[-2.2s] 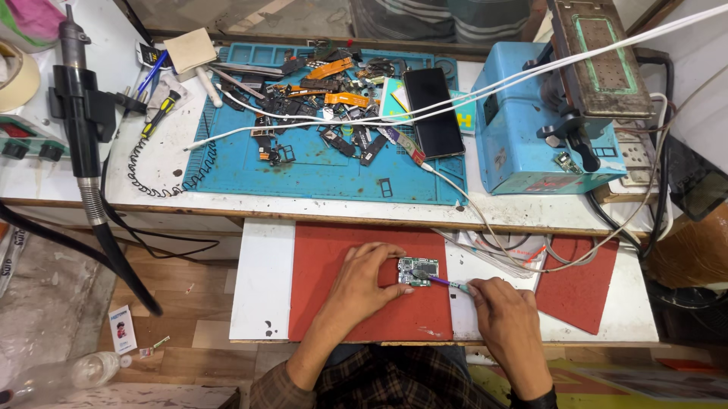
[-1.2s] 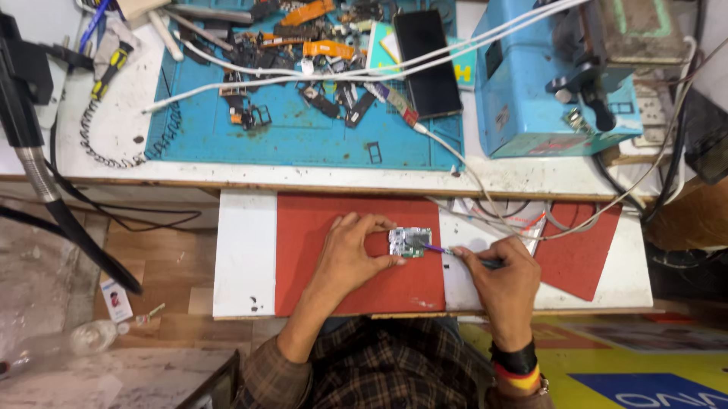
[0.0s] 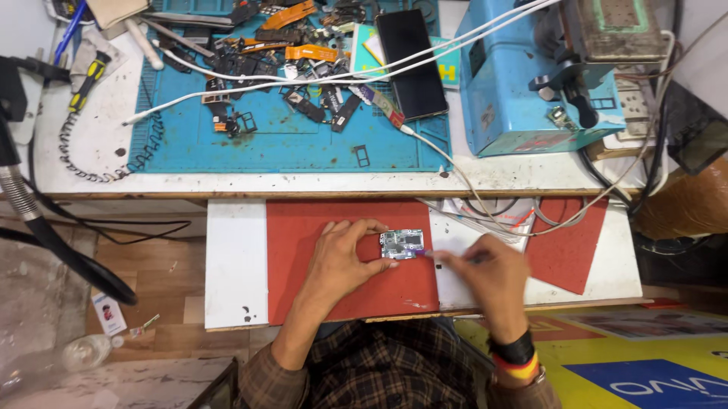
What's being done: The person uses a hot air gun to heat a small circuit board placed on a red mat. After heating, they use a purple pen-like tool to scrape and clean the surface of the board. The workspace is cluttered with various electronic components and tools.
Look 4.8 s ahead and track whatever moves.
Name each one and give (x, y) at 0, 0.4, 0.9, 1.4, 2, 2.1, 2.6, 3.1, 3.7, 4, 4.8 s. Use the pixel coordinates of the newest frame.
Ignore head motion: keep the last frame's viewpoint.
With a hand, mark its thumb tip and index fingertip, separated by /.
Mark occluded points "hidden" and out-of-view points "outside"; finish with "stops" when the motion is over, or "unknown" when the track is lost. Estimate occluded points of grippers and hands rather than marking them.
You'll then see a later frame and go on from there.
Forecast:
purple and teal brush: (438, 254) (430, 257) (444, 253) (441, 249) (453, 249) (436, 259) (448, 243) (449, 245) (447, 249) (436, 257) (430, 255)
right hand: (442, 256)/(469, 262) (435, 257)/(466, 267) (446, 252)/(475, 270) (446, 247)/(473, 250) (465, 240)/(489, 255) (445, 250)/(470, 258) (465, 231)/(480, 244) (463, 227)/(478, 238) (467, 232)/(480, 244) (458, 241)/(471, 254) (454, 239)/(463, 251)

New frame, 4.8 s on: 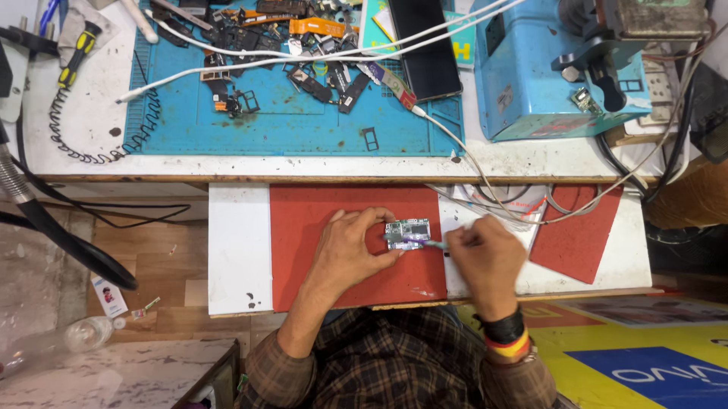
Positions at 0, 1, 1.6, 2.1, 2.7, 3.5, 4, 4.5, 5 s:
purple and teal brush: (435, 243) (459, 237) (457, 236) (434, 250) (443, 244) (453, 240) (455, 239) (446, 237) (436, 249)
right hand: (460, 227)/(468, 240) (483, 225)/(493, 237) (484, 219)/(494, 235) (455, 233)/(471, 250) (462, 219)/(476, 237) (471, 225)/(483, 241) (479, 225)/(490, 239) (467, 220)/(480, 240) (456, 232)/(469, 247)

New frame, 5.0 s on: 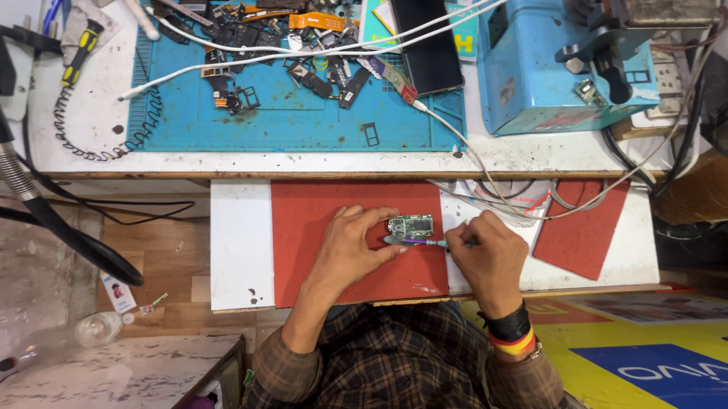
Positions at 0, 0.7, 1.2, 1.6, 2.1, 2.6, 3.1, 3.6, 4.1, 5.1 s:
purple and teal brush: (438, 243) (442, 242) (441, 238) (438, 238) (439, 240) (452, 230) (448, 228) (437, 235) (447, 229) (453, 229)
right hand: (458, 226)/(472, 241) (462, 228)/(475, 238) (461, 222)/(474, 233) (458, 224)/(469, 232) (458, 222)/(471, 234) (473, 215)/(485, 227) (464, 215)/(474, 223) (457, 219)/(467, 231) (463, 214)/(473, 223) (469, 215)/(477, 224)

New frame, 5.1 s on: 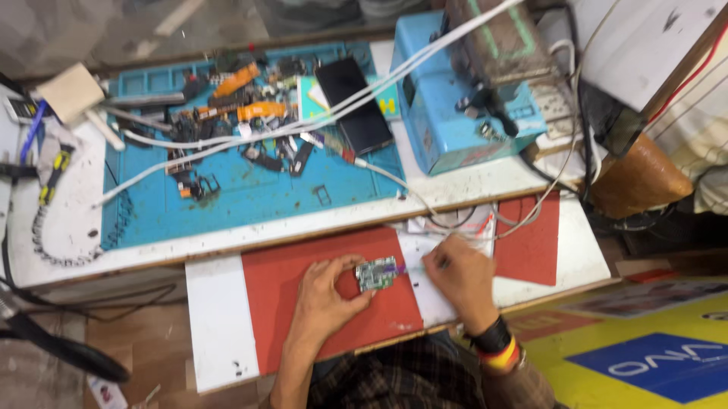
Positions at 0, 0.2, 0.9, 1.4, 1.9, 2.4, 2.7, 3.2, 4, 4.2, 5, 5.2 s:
purple and teal brush: (417, 269) (416, 267) (404, 278) (414, 269) (401, 280) (410, 276) (418, 267) (419, 268) (410, 276) (405, 283) (422, 268) (431, 266)
right hand: (428, 254)/(437, 261) (424, 254)/(435, 263) (415, 261)/(427, 268) (429, 249)/(441, 261) (414, 264)/(423, 271) (424, 258)/(435, 265) (432, 250)/(443, 260) (432, 253)/(442, 262) (424, 257)/(434, 265) (420, 265)/(430, 271) (438, 253)/(451, 262) (446, 250)/(458, 258)

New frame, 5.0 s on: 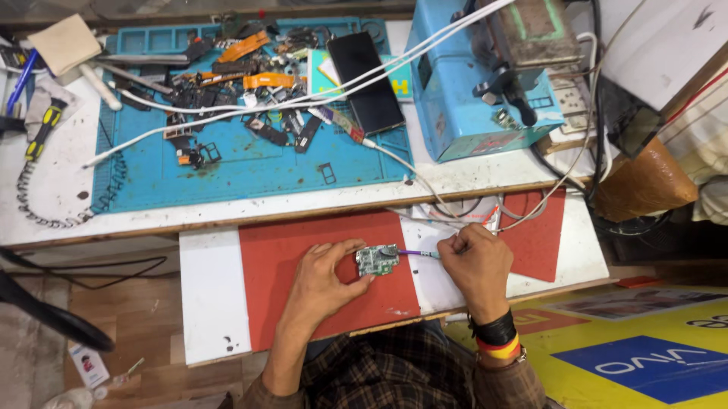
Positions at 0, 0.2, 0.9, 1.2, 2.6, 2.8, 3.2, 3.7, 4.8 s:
purple and teal brush: (429, 254) (439, 253) (429, 259) (414, 268) (423, 269) (418, 275) stops
right hand: (447, 240)/(460, 250) (456, 238)/(467, 247) (445, 243)/(458, 256) (431, 249)/(443, 259) (440, 278)/(432, 265) (440, 284)/(427, 270) (440, 284)/(426, 273) (444, 280)/(426, 269) (436, 282)/(432, 277)

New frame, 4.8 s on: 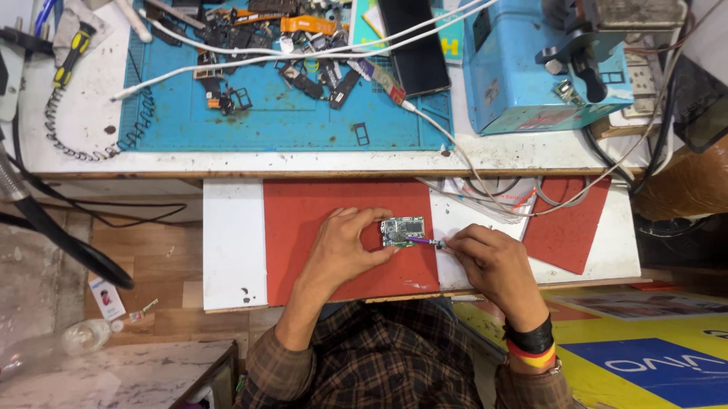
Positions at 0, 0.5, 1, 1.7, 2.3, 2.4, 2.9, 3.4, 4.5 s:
purple and teal brush: (438, 243) (440, 230) (448, 226) (450, 229) (435, 236) (444, 228) (445, 230) (445, 220) (440, 228)
left hand: (394, 247)/(388, 213) (395, 244)/(391, 210) (393, 248)/(389, 215) (391, 244)/(388, 211) (388, 244)/(383, 206) (384, 245)/(380, 209) stops
right hand: (456, 251)/(452, 245) (463, 240)/(453, 231) (462, 233)/(459, 224) (468, 234)/(465, 227) (448, 244)/(448, 238) (460, 233)/(455, 225) (460, 237)/(454, 229) (470, 232)/(459, 221) (442, 235)/(448, 231)

